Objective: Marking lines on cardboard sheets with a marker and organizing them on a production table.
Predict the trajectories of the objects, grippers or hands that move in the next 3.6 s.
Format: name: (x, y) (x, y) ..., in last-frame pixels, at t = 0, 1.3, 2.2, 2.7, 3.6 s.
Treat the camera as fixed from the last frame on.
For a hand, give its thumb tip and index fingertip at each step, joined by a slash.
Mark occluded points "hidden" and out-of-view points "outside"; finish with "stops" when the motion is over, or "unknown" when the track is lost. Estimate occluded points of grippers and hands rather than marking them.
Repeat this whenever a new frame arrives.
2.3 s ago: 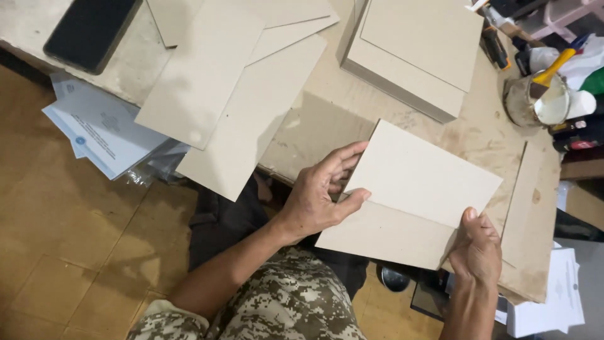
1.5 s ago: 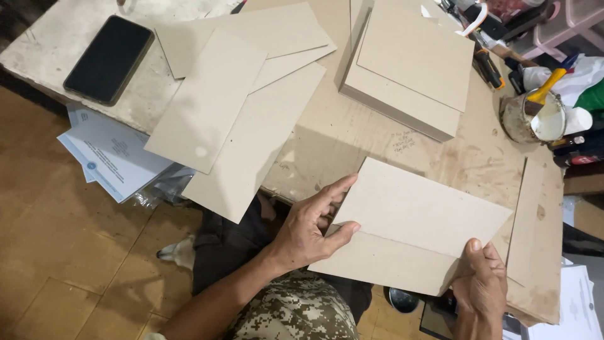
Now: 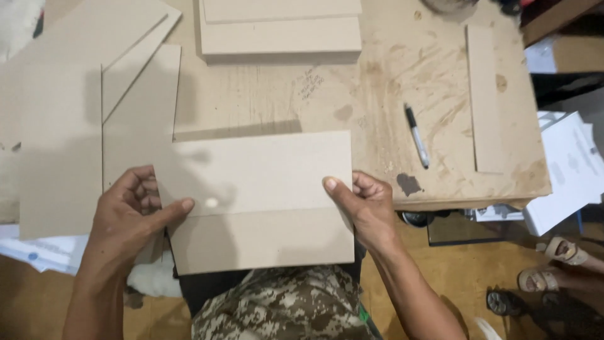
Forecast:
wide cardboard sheet: (261, 227) hidden (342, 195) (332, 205) (366, 213)
narrow cardboard template strip: (253, 175) hidden (343, 142) (335, 156) (378, 165)
long cardboard strip: (59, 149) (59, 149) (33, 132) (36, 138) (36, 138)
left hand: (186, 203)/(163, 173) (58, 271)/(41, 271) (42, 229)/(77, 248) (189, 119)/(176, 93) (164, 60)/(163, 51)

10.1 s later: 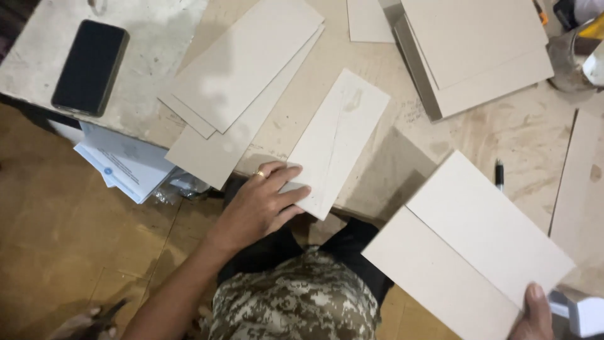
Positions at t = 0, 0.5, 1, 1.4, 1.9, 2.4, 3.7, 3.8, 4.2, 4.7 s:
wide cardboard sheet: (453, 269) (364, 239) (298, 238) (292, 237) (279, 230) (278, 203) (292, 184) (299, 183) (312, 176) (386, 127)
narrow cardboard template strip: (489, 227) (380, 189) (308, 193) (297, 190) (286, 180) (280, 156) (298, 138) (296, 136) (298, 129) (329, 104)
black and white marker pen: (499, 176) (499, 176) (499, 176) (499, 176) (499, 176) (499, 176) (439, 174) (439, 184) (460, 196) (503, 218)
stained short cardboard strip: (335, 142) (359, 114) stops
left hand: (301, 207)/(309, 189) (276, 162)/(286, 142) (343, 168)/(361, 138) (336, 161)/(358, 147) (324, 161)/(336, 138) (307, 137)/(317, 117) (315, 116)/(323, 101) (322, 108)/(327, 95) (322, 101)/(330, 90) (324, 39)/(311, 23)
right hand: (515, 275)/(500, 258) (451, 222)/(454, 214) (364, 200)/(365, 194) (355, 195)/(356, 193) (336, 185)/(335, 183) (494, 203)/(505, 196) (415, 175)/(417, 159) (415, 190)/(419, 177) (442, 188)/(454, 183) (390, 171)/(416, 149)

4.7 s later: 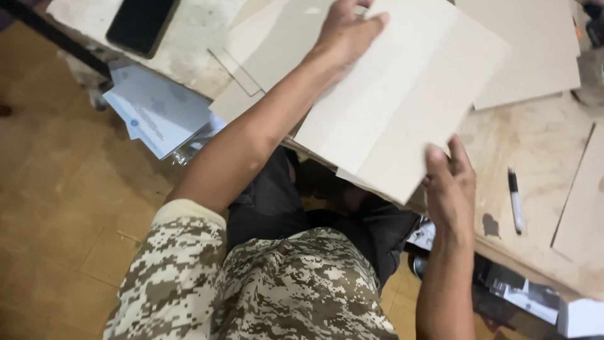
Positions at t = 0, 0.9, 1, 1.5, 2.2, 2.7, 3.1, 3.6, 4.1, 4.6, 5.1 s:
wide cardboard sheet: (429, 109) (493, 116) (552, 125) outside (571, 178) (572, 177) (572, 175) (571, 176) (565, 180) (561, 176) (550, 180)
narrow cardboard template strip: (377, 80) (435, 85) (497, 92) (573, 145) (575, 131) (579, 134) (579, 130) (575, 134) (554, 131) (545, 126) (535, 134)
left hand: (385, 16)/(371, 1) (463, 25)/(426, 44) (509, 47)/(486, 51) (539, 141)/(540, 121) (509, 147)/(520, 127) (506, 151)/(506, 143) (509, 147)/(515, 132) (501, 151)/(515, 124) (472, 157)/(472, 121) (452, 160)/(456, 144) (442, 158)/(452, 135)
right hand: (432, 148)/(452, 135) (466, 156)/(481, 144) (507, 169)/(528, 185) (525, 206)/(530, 217) outside outside outside outside outside outside outside

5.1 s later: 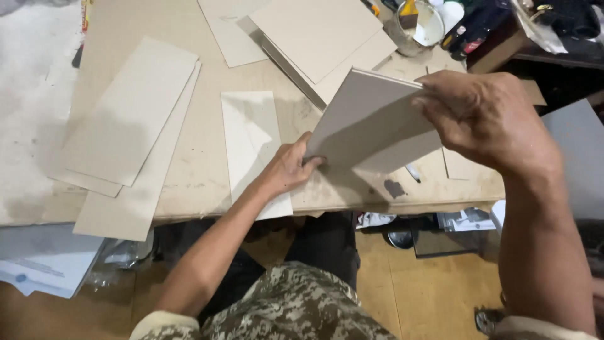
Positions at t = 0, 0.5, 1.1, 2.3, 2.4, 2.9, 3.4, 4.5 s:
wide cardboard sheet: (392, 135) (380, 164) (362, 195) (241, 234) (221, 222) (200, 190) (195, 191) (218, 193)
narrow cardboard template strip: (361, 106) (374, 112) (365, 146) (221, 185) (199, 172) (183, 145) (188, 147) (187, 150)
black and white marker pen: (412, 173) (412, 173) (412, 173) (412, 173) (412, 173) (412, 173) (412, 173) (403, 150)
left hand: (321, 153)/(319, 129) (291, 134)/(270, 109) (297, 177)/(280, 137) (163, 224)/(115, 191) (139, 216)/(84, 183) (123, 175)/(78, 148) (130, 171)/(88, 148) (261, 144)/(239, 114)
right hand: (421, 94)/(432, 98) (459, 117)/(454, 117) (432, 164)/(423, 156) (286, 176)/(293, 176) (268, 165)/(277, 149) (256, 151)/(264, 134) (215, 179)/(217, 152) (379, 148)/(386, 138)

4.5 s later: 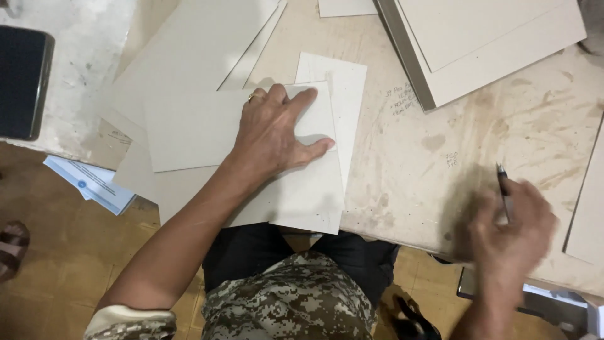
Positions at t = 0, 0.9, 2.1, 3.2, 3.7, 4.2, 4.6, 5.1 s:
wide cardboard sheet: (260, 189) (259, 180) (260, 177) (256, 180) (257, 181) (252, 179) (250, 184) (250, 184)
narrow cardboard template strip: (238, 127) (240, 126) (238, 120) (238, 124) (236, 126) (235, 122) (235, 129) (235, 240)
black and white marker pen: (505, 192) (414, 124) (368, 89) (374, 155) (359, 87) (467, 216) (485, 195) (481, 189)
left hand: (327, 144)/(312, 96) (315, 154)/(314, 91) (311, 149)/(309, 89) (311, 152)/(307, 92) (310, 153)/(307, 92) (314, 155)/(307, 90) (315, 160)/(307, 84) (266, 202)/(272, 186)
right hand: (479, 191)/(495, 181) (391, 121)/(381, 113) (348, 80)/(342, 76) (353, 147)/(345, 143) (340, 80)/(333, 78) (431, 192)/(428, 187) (451, 192)/(482, 170) (463, 224)/(482, 204)

